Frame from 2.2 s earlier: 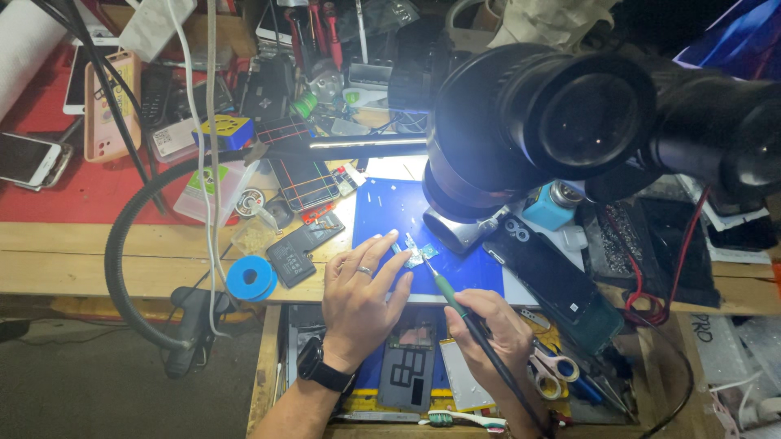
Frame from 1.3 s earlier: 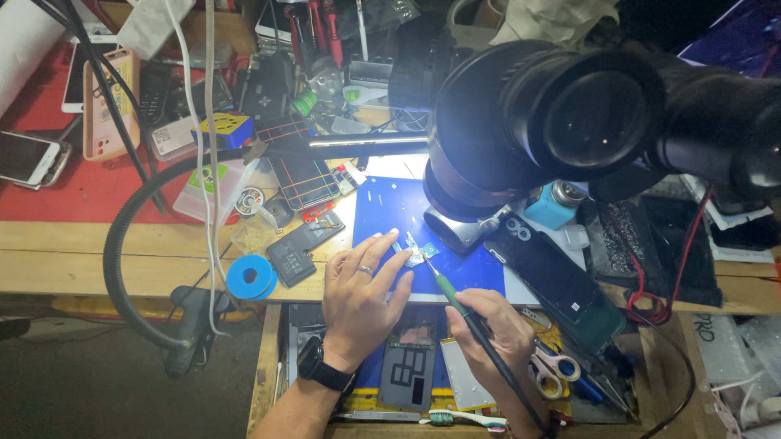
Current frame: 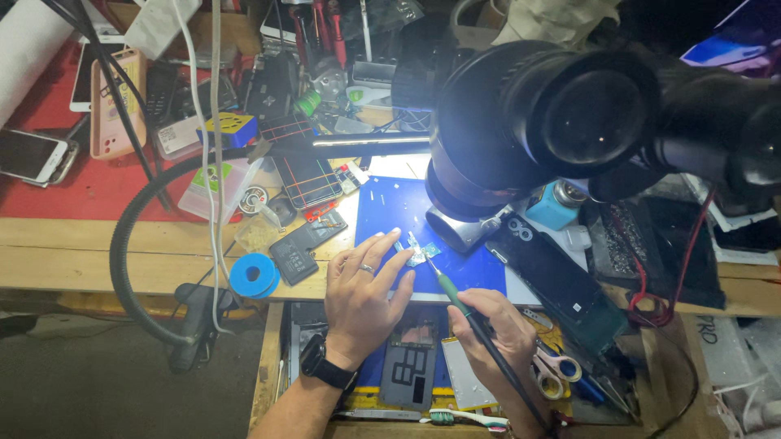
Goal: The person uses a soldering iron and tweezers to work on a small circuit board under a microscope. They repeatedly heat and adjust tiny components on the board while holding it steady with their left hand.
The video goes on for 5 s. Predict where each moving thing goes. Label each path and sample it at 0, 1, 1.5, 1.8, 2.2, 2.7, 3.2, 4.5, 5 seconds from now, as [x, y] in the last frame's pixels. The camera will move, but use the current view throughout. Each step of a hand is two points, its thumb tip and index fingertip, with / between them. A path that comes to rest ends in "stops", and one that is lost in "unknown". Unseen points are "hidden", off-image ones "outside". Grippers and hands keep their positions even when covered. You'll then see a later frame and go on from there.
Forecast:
green and black soldering iron: [476, 324] [487, 326] [480, 319] [481, 317] [478, 318] [488, 317] [471, 322] [487, 316] [507, 318]
left hand: [409, 274]/[410, 251] [411, 272]/[403, 247] [410, 271]/[405, 252] [410, 271]/[405, 254] [410, 271]/[404, 253] [402, 272]/[404, 253] [405, 275]/[405, 266] [400, 272]/[403, 259] [375, 354]/[383, 344]
right hand: [450, 311]/[463, 294] [463, 308]/[477, 295] [457, 306]/[472, 294] [457, 306]/[472, 294] [457, 306]/[472, 294] [465, 305]/[478, 292] [448, 312]/[464, 298] [467, 304]/[476, 293] [476, 314]/[482, 298]

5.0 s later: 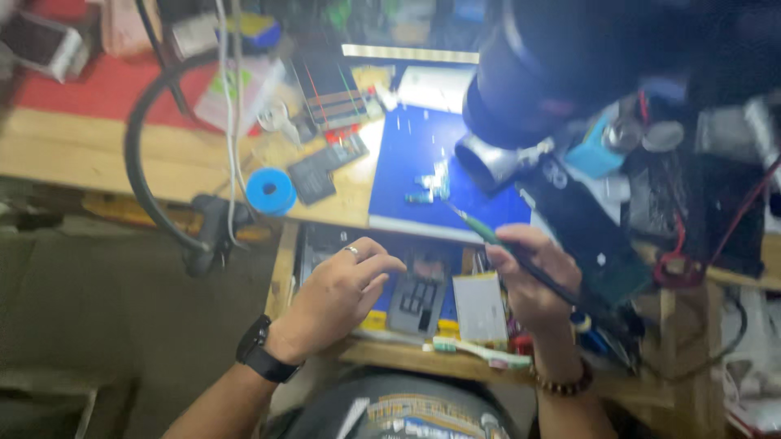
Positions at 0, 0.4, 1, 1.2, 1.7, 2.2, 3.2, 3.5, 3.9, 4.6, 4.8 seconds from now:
green and black soldering iron: [525, 260] [564, 269] [570, 277] [575, 277] [546, 276] [539, 274] [534, 266] [516, 247] [508, 247] [498, 251] [494, 251]
metal tweezers: [388, 335] [388, 335] [393, 355] [393, 334] [216, 157] [216, 151] [323, 185] [376, 171] [379, 187] [380, 174] [383, 174]
left hand: [385, 279]/[394, 271] [377, 342]/[365, 340] [375, 358]/[371, 341] [378, 338]/[381, 319] [252, 159]/[244, 147] [252, 150]/[241, 134] [344, 190]/[341, 181] [398, 181]/[393, 172] [399, 195]/[393, 188] [405, 184]/[399, 179] [406, 185]/[401, 179]
right hand: [493, 252]/[501, 237] [536, 260]/[544, 243] [542, 268]/[547, 250] [542, 265]/[548, 247] [516, 268]/[522, 250] [511, 264]/[514, 248] [510, 254]/[513, 240] [492, 233]/[501, 220] [487, 229]/[498, 221] [476, 236]/[487, 226] [471, 234]/[484, 224]

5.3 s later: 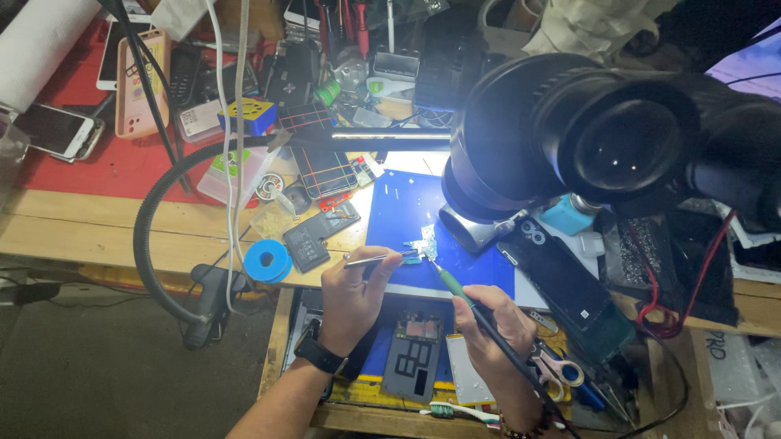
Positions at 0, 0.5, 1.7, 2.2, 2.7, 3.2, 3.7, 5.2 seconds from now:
green and black soldering iron: [481, 317] [481, 319] [489, 313] [488, 314] [490, 314] [495, 307] [499, 299] [500, 299]
right hand: [454, 302]/[469, 291] [455, 303]/[470, 291] [460, 295]/[473, 284] [458, 295]/[470, 284] [461, 295]/[473, 287] [466, 289]/[477, 282] stops

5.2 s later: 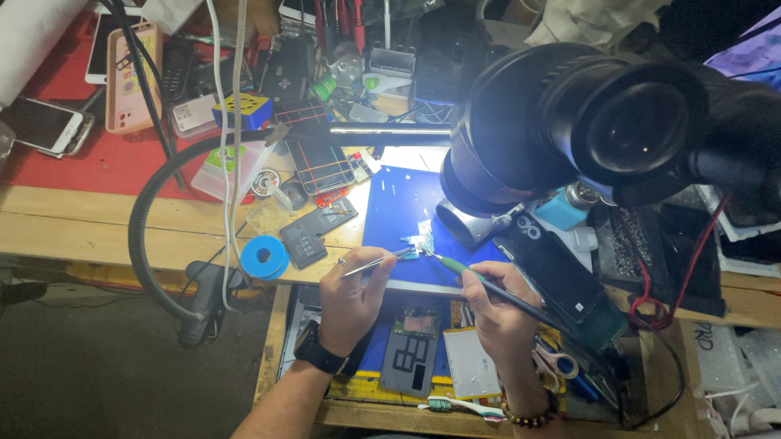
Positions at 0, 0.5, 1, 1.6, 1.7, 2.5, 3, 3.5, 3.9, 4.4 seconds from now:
metal tweezers: [372, 263] [372, 263] [372, 264] [372, 264] [372, 264] [372, 264] [362, 259] [227, 237] stops
left hand: [393, 261]/[383, 255] [391, 262]/[382, 255] [392, 261]/[383, 255] [391, 262]/[383, 257] [392, 262]/[384, 256] [391, 262]/[383, 256] [378, 259]/[370, 254] [256, 225]/[246, 227] stops

